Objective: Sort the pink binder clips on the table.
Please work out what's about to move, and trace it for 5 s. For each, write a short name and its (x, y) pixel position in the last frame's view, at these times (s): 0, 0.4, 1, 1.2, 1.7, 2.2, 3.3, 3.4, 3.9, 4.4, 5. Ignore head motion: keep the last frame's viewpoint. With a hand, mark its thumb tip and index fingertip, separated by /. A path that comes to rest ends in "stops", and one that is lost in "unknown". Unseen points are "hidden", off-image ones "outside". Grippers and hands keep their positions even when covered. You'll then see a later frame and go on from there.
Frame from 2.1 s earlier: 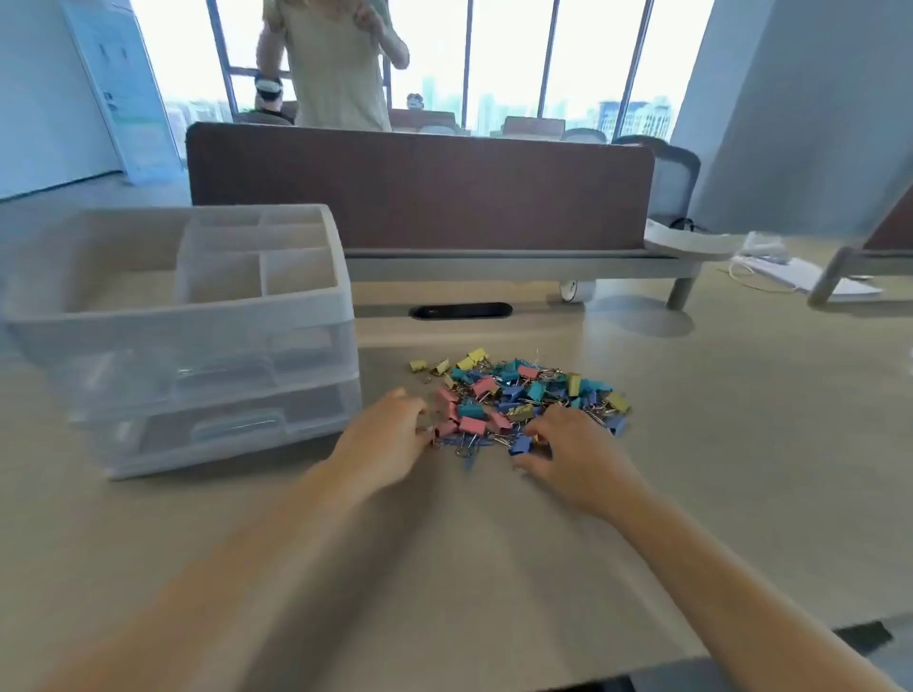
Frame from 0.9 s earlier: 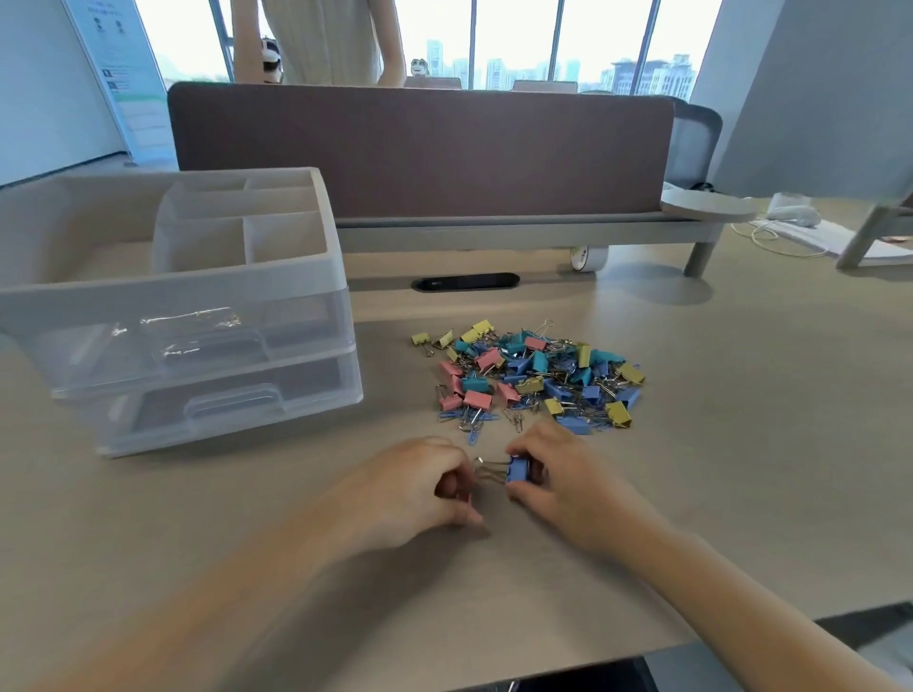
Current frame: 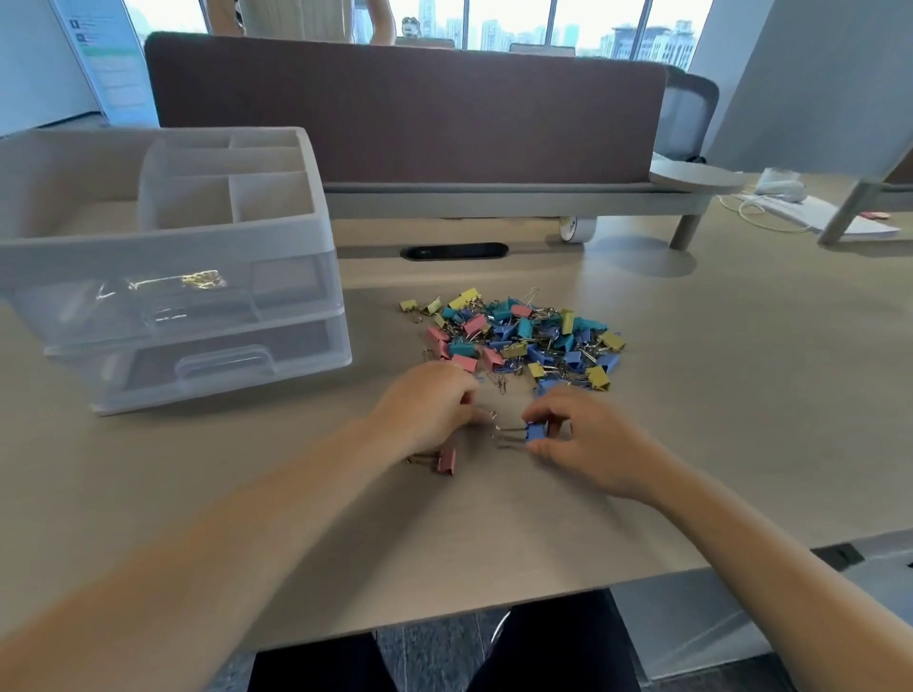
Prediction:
large blue binder clip: (535, 432) (485, 469) stops
pink binder clip: hidden (440, 363) (428, 353) (421, 361) (434, 445) (438, 476) stops
pink binder clip: (464, 362) (464, 362) (454, 360) (464, 355) (504, 420) (500, 462) stops
left hand: (492, 412)/(459, 416) (442, 369)/(439, 349) (426, 353)/(437, 348) (427, 361)/(429, 355) (452, 437)/(453, 443) (445, 411)/(443, 422) (452, 375)/(449, 385) (455, 375)/(452, 385) (434, 399)/(439, 404) (489, 397)/(502, 405) (450, 391)/(454, 361)
right hand: (524, 440)/(519, 416) (479, 430)/(482, 418) (465, 354)/(463, 356) (463, 345)/(467, 353) (492, 416)/(493, 416) (497, 412)/(497, 419) (486, 397)/(493, 402) (487, 396)/(492, 401) (465, 405)/(469, 409) (515, 412)/(516, 415) (515, 417)/(519, 417)

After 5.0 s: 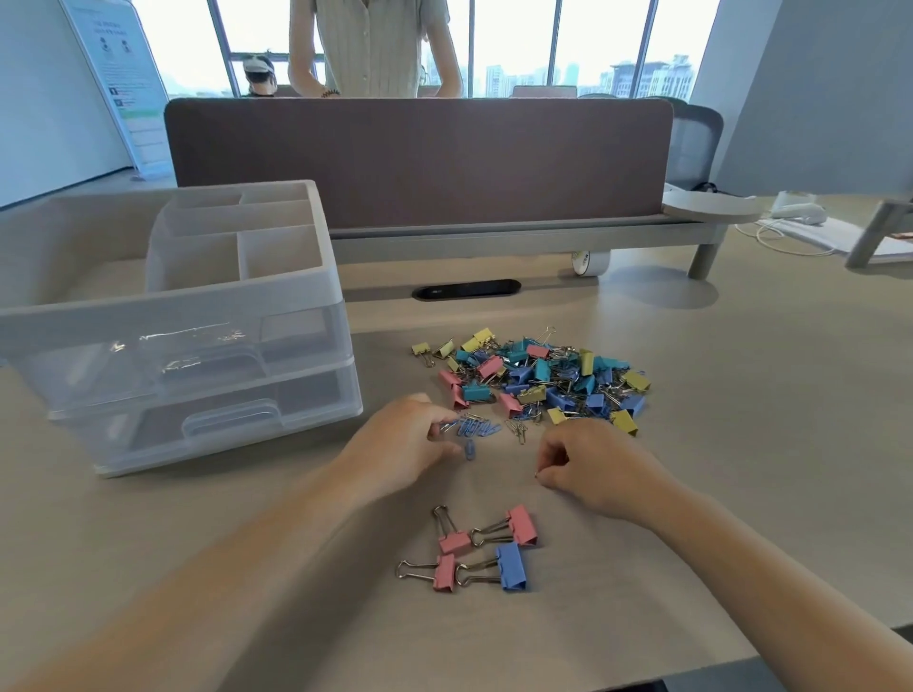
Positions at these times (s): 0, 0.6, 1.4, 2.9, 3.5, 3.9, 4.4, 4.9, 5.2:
bunch of blue paper clips: (472, 431) (467, 438) (469, 460) (458, 471) (458, 471) (458, 471) (458, 471) (454, 470) (467, 475)
left hand: (466, 443)/(469, 411) (459, 461)/(470, 443) (446, 452)/(473, 445) (440, 417)/(435, 426) (528, 453)/(545, 461) (447, 406)/(454, 411) (439, 415)/(451, 420) (456, 449)/(445, 459) (484, 469)/(456, 458)
right hand: (537, 470)/(541, 472) (494, 437)/(477, 429) (484, 447)/(468, 436) (505, 419)/(506, 427) (576, 465)/(575, 476) (536, 429)/(533, 442) (485, 417)/(480, 416) (466, 414)/(443, 407) (481, 435)/(478, 441)

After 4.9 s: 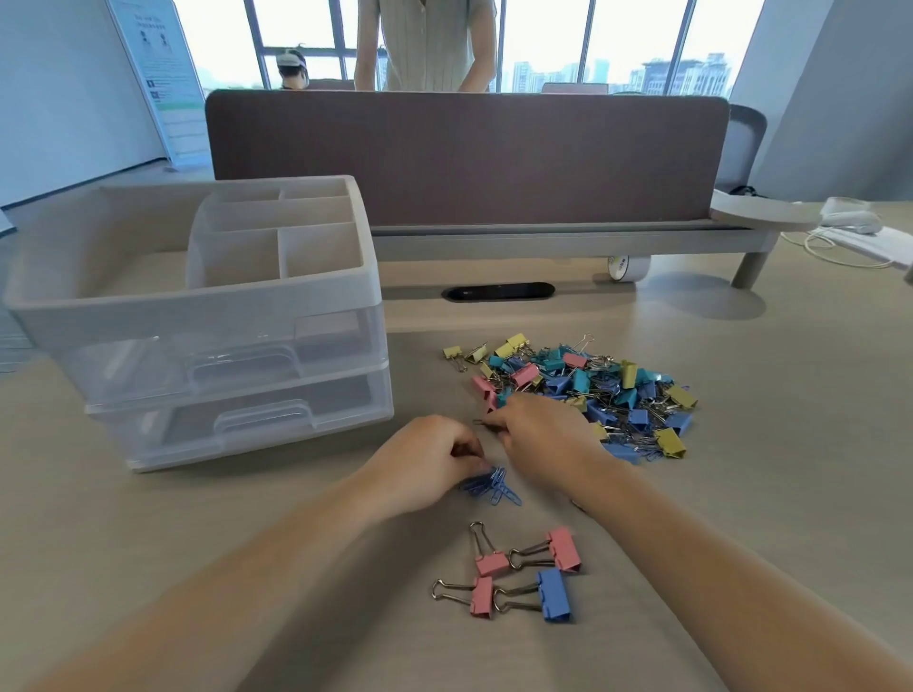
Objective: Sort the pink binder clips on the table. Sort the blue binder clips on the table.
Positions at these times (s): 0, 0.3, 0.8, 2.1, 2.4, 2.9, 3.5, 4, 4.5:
pink binder clip: (547, 413) (547, 413) (547, 413) (530, 401) (497, 444) (465, 547) stops
large yellow binder clip: (572, 407) (572, 407) (572, 407) (602, 402) (564, 445) (530, 539) (530, 551) stops
bunch of blue paper clips: (491, 485) (514, 494) stops
bunch of silver paper clips: (588, 507) (590, 507) (592, 509) (609, 514) stops
left hand: (492, 462)/(481, 472) (522, 485)/(492, 471) (530, 458)/(523, 459) (540, 408)/(529, 411) (519, 452)/(507, 446) (486, 560)/(473, 545) (505, 459)/(501, 462) (532, 443)/(535, 436) (525, 431)/(558, 422)
right hand: (502, 424)/(476, 415) (518, 448)/(514, 453) (600, 488)/(597, 495) (614, 391)/(599, 389) (577, 440)/(577, 444) (530, 531)/(536, 535) (577, 456)/(568, 453) (560, 440)/(536, 425) (605, 471)/(559, 462)

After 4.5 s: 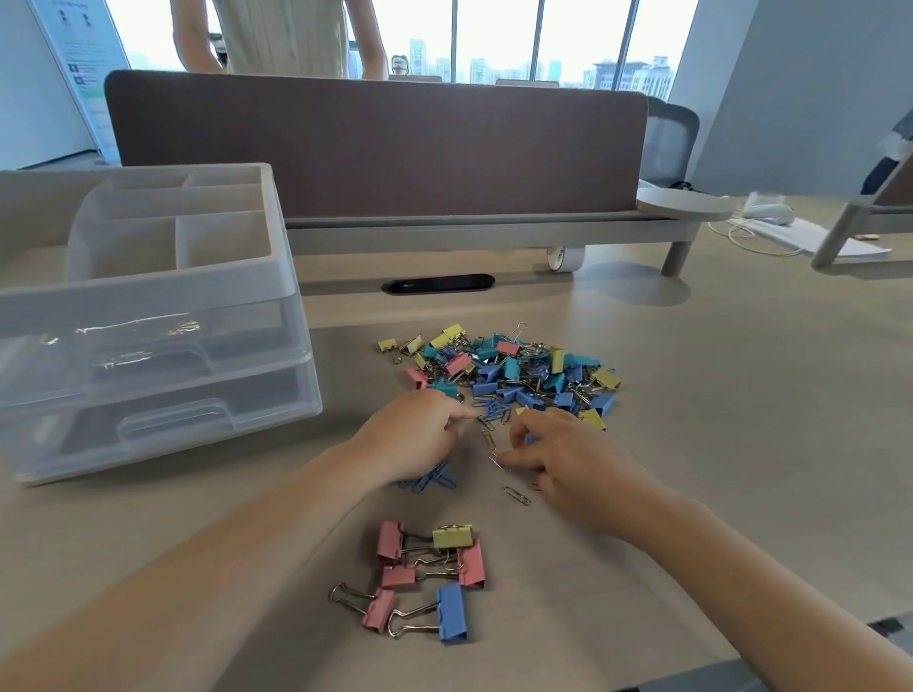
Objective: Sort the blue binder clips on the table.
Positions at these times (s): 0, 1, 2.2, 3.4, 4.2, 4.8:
blue binder clip: (541, 441) (541, 441) hidden (524, 446) (625, 433) hidden
bunch of silver paper clips: (521, 492) (521, 492) (511, 479) (542, 494) stops
left hand: (453, 418)/(487, 408) (460, 445)/(504, 439) (449, 419)/(500, 403) (454, 427)/(472, 416) (508, 411)/(517, 394) (543, 417)/(533, 401)
right hand: (528, 453)/(486, 447) (534, 436)/(509, 436) (518, 451)/(483, 441) (518, 439)/(516, 429) (632, 426)/(634, 427) (586, 424)/(577, 401)

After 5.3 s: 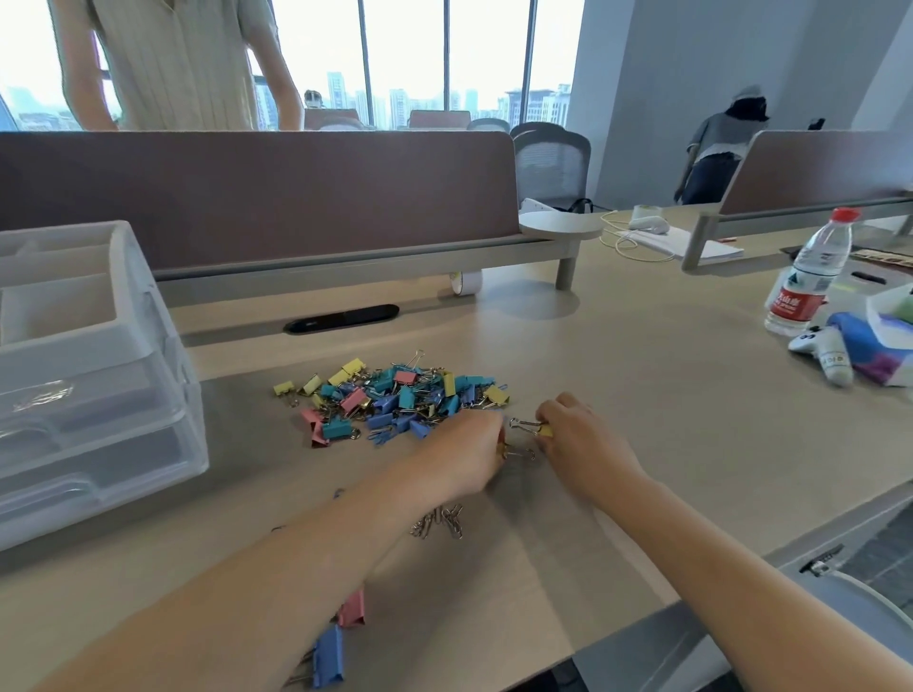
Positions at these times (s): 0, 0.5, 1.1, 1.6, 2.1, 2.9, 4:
bunch of blue paper clips: (332, 518) (332, 518) (340, 508) stops
left hand: (491, 444)/(495, 443) (376, 443)/(386, 433) (331, 521)/(337, 476) (364, 467)/(371, 462) (395, 473)/(408, 465) (391, 469)/(440, 468) (307, 532)/(312, 481)
right hand: (540, 434)/(543, 422) (464, 435)/(455, 434) (427, 452)/(412, 453) (416, 449)/(411, 450) (422, 457)/(416, 463) (442, 481)/(444, 489) (361, 498)/(365, 486)

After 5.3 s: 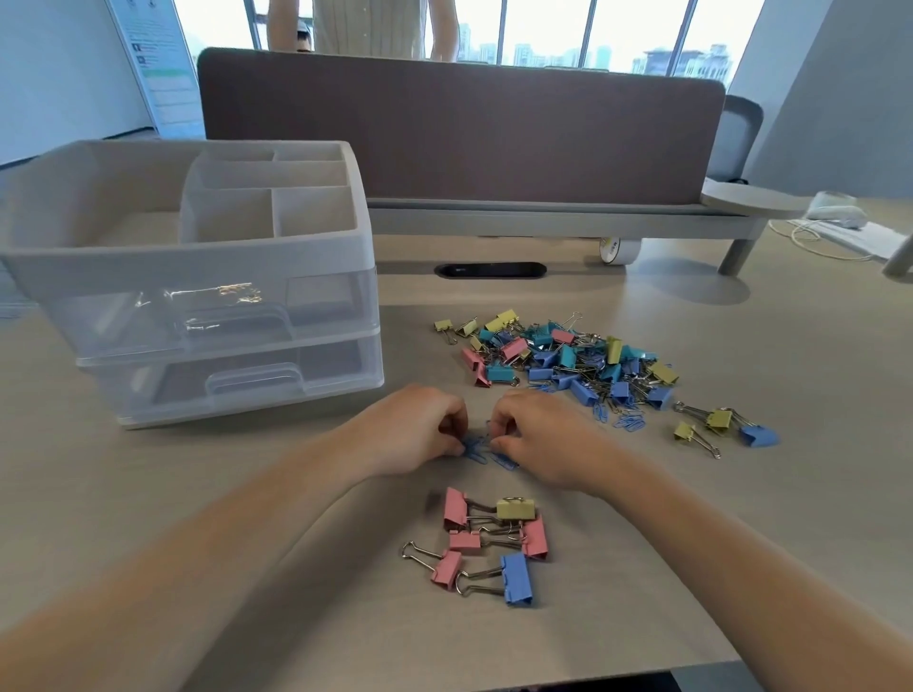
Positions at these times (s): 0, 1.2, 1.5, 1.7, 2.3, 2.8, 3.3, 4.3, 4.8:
bunch of blue paper clips: (484, 451) (516, 453) (517, 449) (517, 449) (517, 449) (517, 449) (517, 449) (512, 449) (510, 460)
left hand: (466, 446)/(466, 434) (517, 435)/(525, 424) (520, 398)/(528, 400) (508, 390)/(523, 403) (511, 409)/(535, 409) (497, 401)/(506, 397) (582, 403)/(595, 400) (498, 417)/(534, 423) (542, 402)/(562, 396)
right hand: (486, 437)/(491, 437) (603, 422)/(579, 432) (608, 426)/(579, 437) (593, 408)/(565, 412) (561, 399)/(545, 395) (526, 414)/(518, 418) (655, 409)/(640, 417) (547, 426)/(529, 426) (607, 403)/(581, 402)

